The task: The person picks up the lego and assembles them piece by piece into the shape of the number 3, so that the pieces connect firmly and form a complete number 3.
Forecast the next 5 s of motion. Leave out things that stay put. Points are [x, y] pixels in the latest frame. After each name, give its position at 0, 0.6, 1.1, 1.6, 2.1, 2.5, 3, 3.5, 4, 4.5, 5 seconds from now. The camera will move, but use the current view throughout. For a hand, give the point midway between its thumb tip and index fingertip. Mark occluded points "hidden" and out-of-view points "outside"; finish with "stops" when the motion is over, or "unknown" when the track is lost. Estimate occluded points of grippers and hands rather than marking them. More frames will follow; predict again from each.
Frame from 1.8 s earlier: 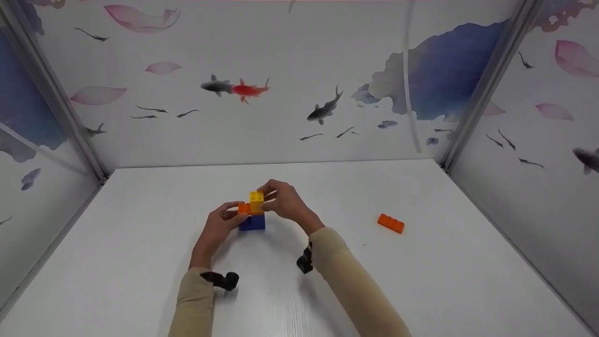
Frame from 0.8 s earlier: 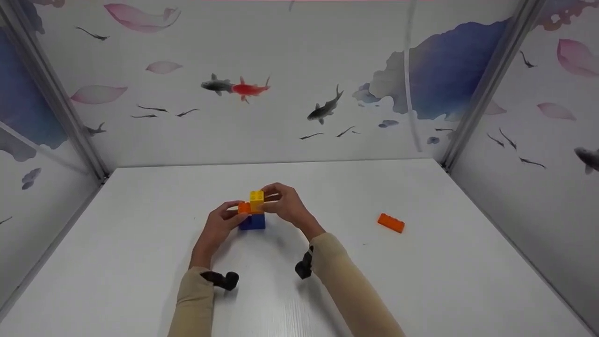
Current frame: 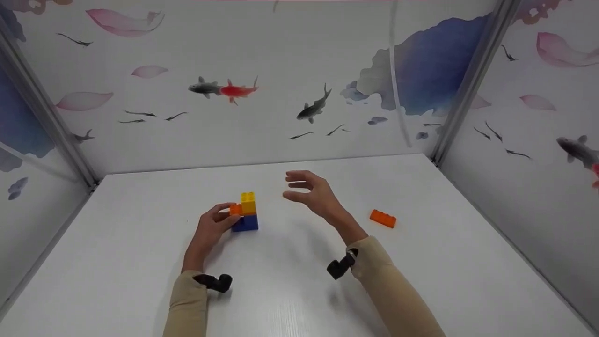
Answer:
flat orange lego brick: [383, 218] [383, 218] [383, 218] [383, 218] [383, 218] [381, 218] [378, 215] [374, 198] [367, 182] [345, 169] [317, 162]
right hand: [289, 186] [350, 189] [378, 195] [393, 210] [394, 221] [394, 223] [390, 217] [386, 202] [379, 188] [358, 173] [331, 167]

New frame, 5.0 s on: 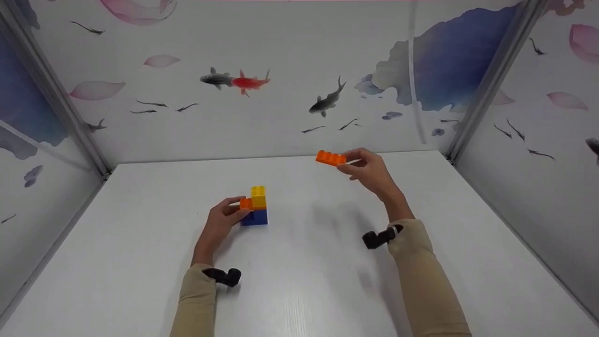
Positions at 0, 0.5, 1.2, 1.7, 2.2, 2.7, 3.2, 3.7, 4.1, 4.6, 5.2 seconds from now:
flat orange lego brick: [330, 158] [307, 152] [278, 166] [262, 173] [253, 186] stops
right hand: [344, 163] [321, 158] [292, 169] [277, 176] [267, 186] [265, 188] stops

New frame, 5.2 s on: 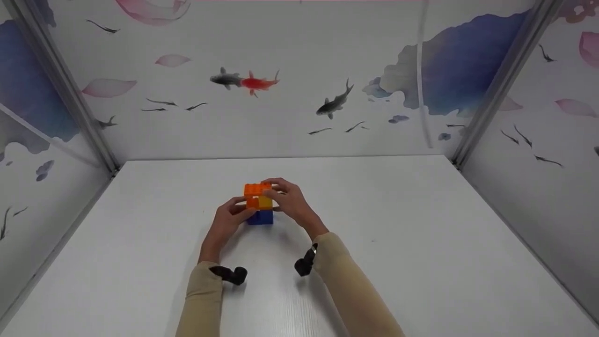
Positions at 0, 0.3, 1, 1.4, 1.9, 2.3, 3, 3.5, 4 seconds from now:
blue, orange and yellow lego stack: [263, 210] [263, 210] [267, 211] [278, 212] [291, 218] [310, 221] [330, 225] [332, 231] [327, 234]
flat orange lego brick: [257, 189] [258, 189] [261, 189] [271, 187] [284, 190] [302, 192] [324, 198] [325, 205] [321, 209]
left hand: [259, 203] [259, 202] [262, 204] [271, 206] [281, 213] [297, 215] [316, 219] [318, 225] [315, 228]
right hand: [268, 187] [269, 187] [278, 190] [288, 189] [301, 198] [320, 201] [341, 208] [342, 214] [337, 220]

